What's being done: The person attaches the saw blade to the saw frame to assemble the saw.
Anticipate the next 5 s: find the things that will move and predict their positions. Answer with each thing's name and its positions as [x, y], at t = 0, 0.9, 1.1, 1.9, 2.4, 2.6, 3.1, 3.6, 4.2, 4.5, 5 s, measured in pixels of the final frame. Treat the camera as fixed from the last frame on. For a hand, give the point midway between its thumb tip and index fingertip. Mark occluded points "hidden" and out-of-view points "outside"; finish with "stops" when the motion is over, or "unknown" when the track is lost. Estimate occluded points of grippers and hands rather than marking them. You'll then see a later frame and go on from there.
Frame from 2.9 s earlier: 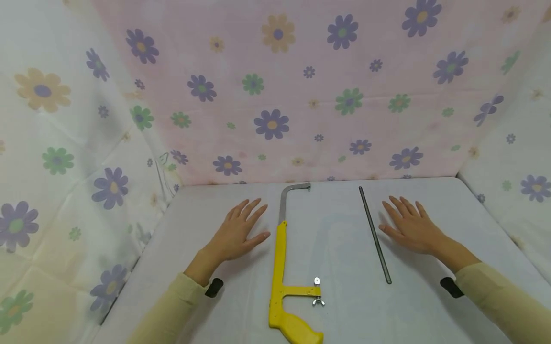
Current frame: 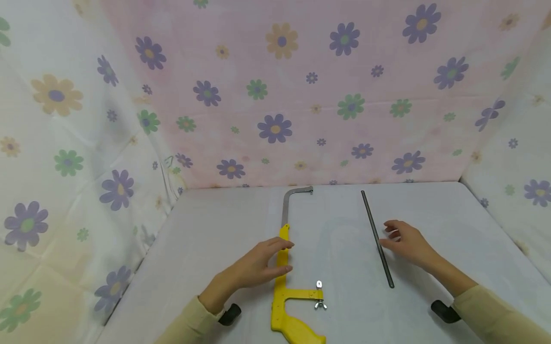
left hand: [287, 258] [297, 275] [298, 278] [301, 292] [300, 293] [300, 295] [299, 299] [301, 298] stops
right hand: [375, 233] [374, 241] [373, 243] [373, 245] [375, 245] [375, 244] [376, 245] [375, 245] [374, 244] [373, 245] [369, 246]

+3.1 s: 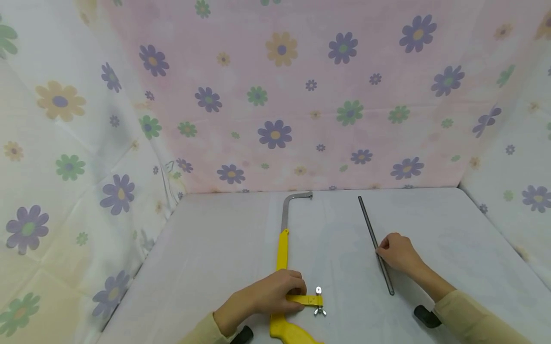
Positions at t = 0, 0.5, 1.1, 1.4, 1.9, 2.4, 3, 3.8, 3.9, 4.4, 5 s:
dark metal saw blade: [376, 246] [375, 245] [375, 246] [376, 246] [372, 246] [362, 249] [355, 250] [339, 244] [337, 243] [329, 242] [325, 241]
right hand: [375, 250] [374, 250] [373, 249] [372, 250] [369, 251] [359, 254] [351, 256] [334, 249] [332, 249] [325, 247] [320, 246]

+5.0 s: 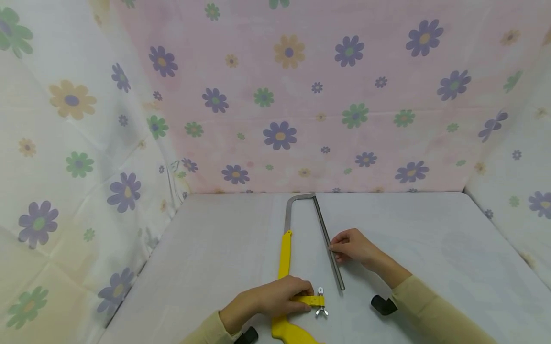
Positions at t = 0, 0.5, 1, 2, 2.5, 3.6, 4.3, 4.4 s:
dark metal saw blade: [329, 243] [327, 243] [326, 243] [321, 244] stops
right hand: [324, 248] [322, 248] [321, 249] [316, 250] stops

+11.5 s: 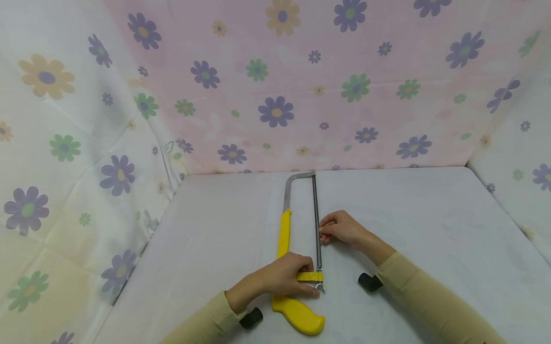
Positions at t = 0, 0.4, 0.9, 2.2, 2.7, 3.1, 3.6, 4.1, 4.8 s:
right hand: [313, 230] [313, 230] [313, 230] [322, 240] [324, 261] [321, 287] [317, 295] [316, 296] [313, 297]

